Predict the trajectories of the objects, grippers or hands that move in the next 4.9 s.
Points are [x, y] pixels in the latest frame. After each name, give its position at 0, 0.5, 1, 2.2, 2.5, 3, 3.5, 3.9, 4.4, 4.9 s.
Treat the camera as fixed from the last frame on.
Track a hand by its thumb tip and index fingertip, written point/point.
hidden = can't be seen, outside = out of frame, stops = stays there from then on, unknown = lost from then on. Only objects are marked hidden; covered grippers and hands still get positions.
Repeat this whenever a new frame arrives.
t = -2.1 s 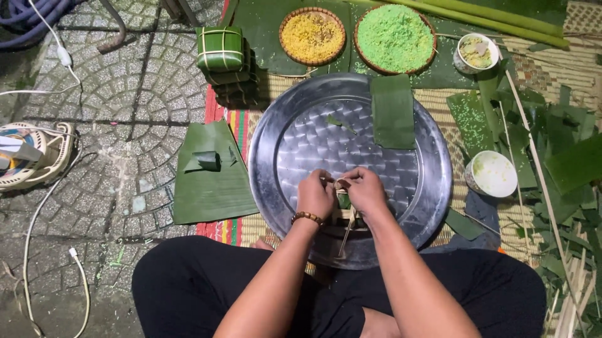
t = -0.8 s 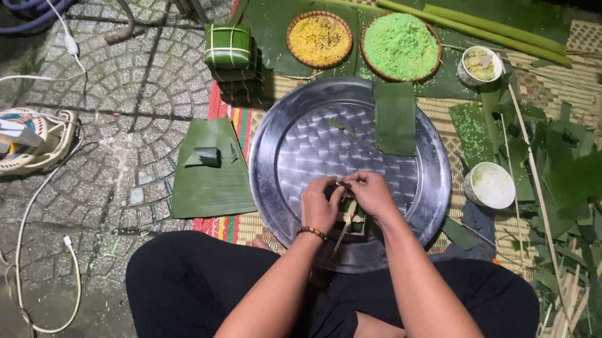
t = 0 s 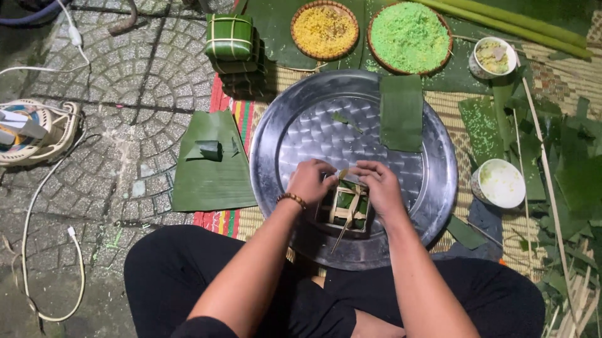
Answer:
left hand: [334, 179]/[333, 174] [343, 185]/[338, 176] [344, 180]/[341, 179] [340, 186]/[337, 182] [341, 183]/[339, 180] [338, 182]/[336, 181] [342, 196]/[344, 184] [343, 181]/[343, 180] [340, 180]/[341, 181] [342, 178]/[334, 177]
right hand: [362, 180]/[358, 162] [350, 173]/[348, 170] [351, 174]/[353, 171] [347, 181]/[349, 177] [349, 182]/[350, 178] [347, 181]/[346, 177] [352, 179]/[353, 176] [351, 178]/[354, 176] [348, 179]/[351, 177] [346, 180]/[352, 178]

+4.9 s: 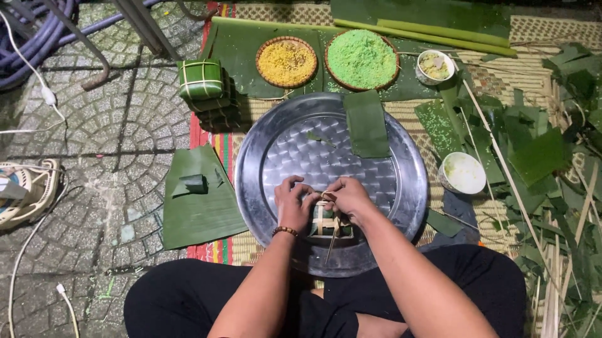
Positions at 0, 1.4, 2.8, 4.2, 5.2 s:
left hand: [320, 194]/[313, 194] [325, 198]/[324, 199] [331, 202]/[328, 203] [322, 198]/[323, 196] [326, 202]/[320, 201]

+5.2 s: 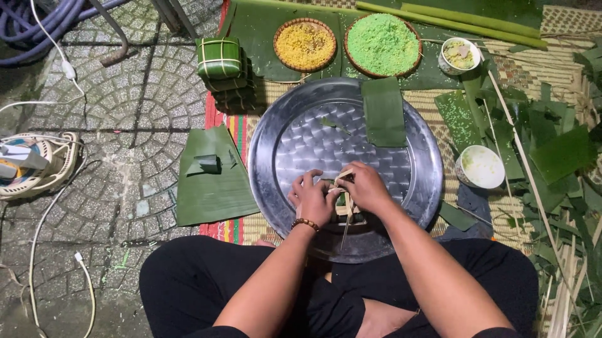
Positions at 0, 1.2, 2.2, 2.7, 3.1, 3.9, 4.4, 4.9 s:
square leaf-wrapped rice cake tied with bamboo strips: [343, 204] [341, 213] [337, 216] [334, 222] stops
left hand: [338, 192]/[332, 191] [337, 200]/[338, 183] [328, 178]/[326, 185] [323, 175]/[324, 181] [329, 196]/[327, 192] [326, 190]/[328, 186] [328, 192]/[325, 185] [332, 195]/[328, 189]
right hand: [339, 184]/[342, 179] [341, 190]/[339, 184] [332, 188]/[334, 186] [332, 187]/[336, 186] [332, 190]/[336, 187] [331, 184]/[335, 183] [333, 193]/[338, 191] [335, 192]/[337, 190]

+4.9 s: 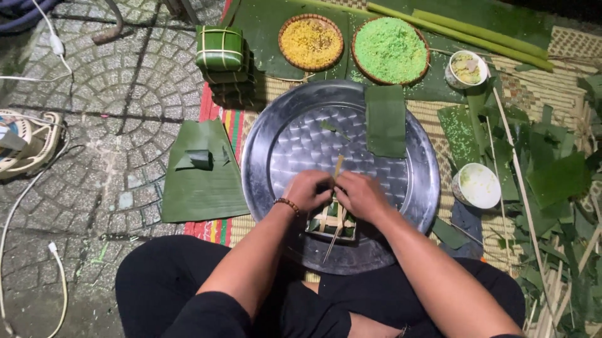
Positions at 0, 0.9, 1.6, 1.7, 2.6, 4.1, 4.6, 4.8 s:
left hand: [332, 193]/[329, 186] [328, 191]/[329, 189] [328, 179]/[330, 182] [327, 178]/[330, 182] [330, 189]/[331, 188] [330, 184]/[332, 189] stops

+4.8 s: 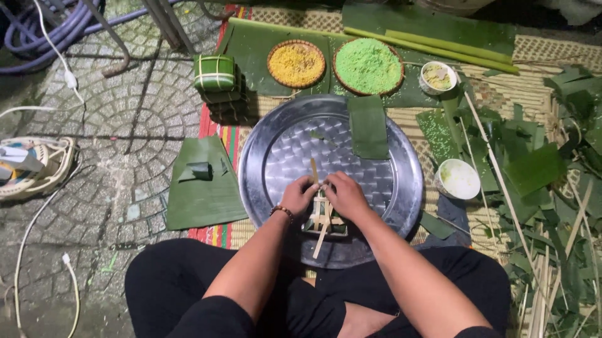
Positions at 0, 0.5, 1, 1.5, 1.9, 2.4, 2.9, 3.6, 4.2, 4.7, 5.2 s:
square leaf-wrapped rice cake tied with bamboo strips: [325, 216] [327, 217] [331, 214] [328, 210] [329, 211] [331, 204] [326, 192] [325, 189] stops
left hand: [318, 186]/[316, 186] [317, 190]/[317, 179] [320, 207]/[317, 190] [323, 211]/[316, 203] [324, 210]/[320, 203] [317, 224]/[311, 199] [299, 199]/[296, 185] [317, 194]/[313, 193] [314, 189]/[312, 191] [319, 203]/[320, 200] [317, 195]/[316, 192]
right hand: [327, 189]/[327, 186] [324, 192]/[325, 190] [330, 192]/[333, 188] [334, 190]/[331, 182] [343, 216]/[331, 204] [348, 221]/[347, 189] [353, 204]/[352, 199] [320, 202]/[321, 191] [333, 202]/[338, 193] [334, 209]/[336, 195] [329, 215]/[331, 204]

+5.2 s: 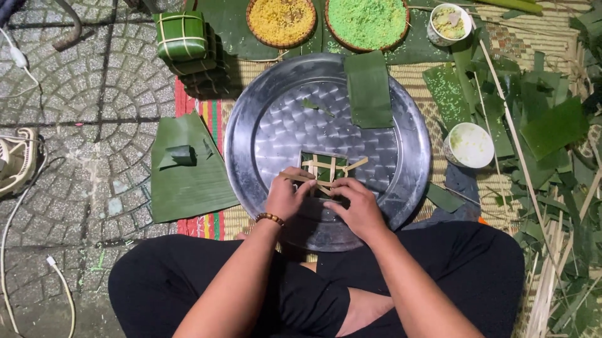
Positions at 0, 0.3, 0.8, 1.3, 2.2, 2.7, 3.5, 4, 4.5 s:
left hand: [313, 184]/[312, 180] [310, 183]/[310, 179] [323, 185]/[318, 182] [323, 183]/[324, 181] [326, 184]/[319, 182] [332, 191]/[328, 185] [331, 184]/[327, 183] [326, 181]/[324, 181] [328, 195]/[331, 169]
right hand: [328, 206]/[329, 194] [329, 194]/[329, 189] [334, 189]/[334, 186] [341, 186]/[344, 179] [342, 185]/[351, 182] [335, 195]/[336, 182] [338, 193]/[338, 185] [340, 191]/[343, 187] [342, 190]/[342, 194]

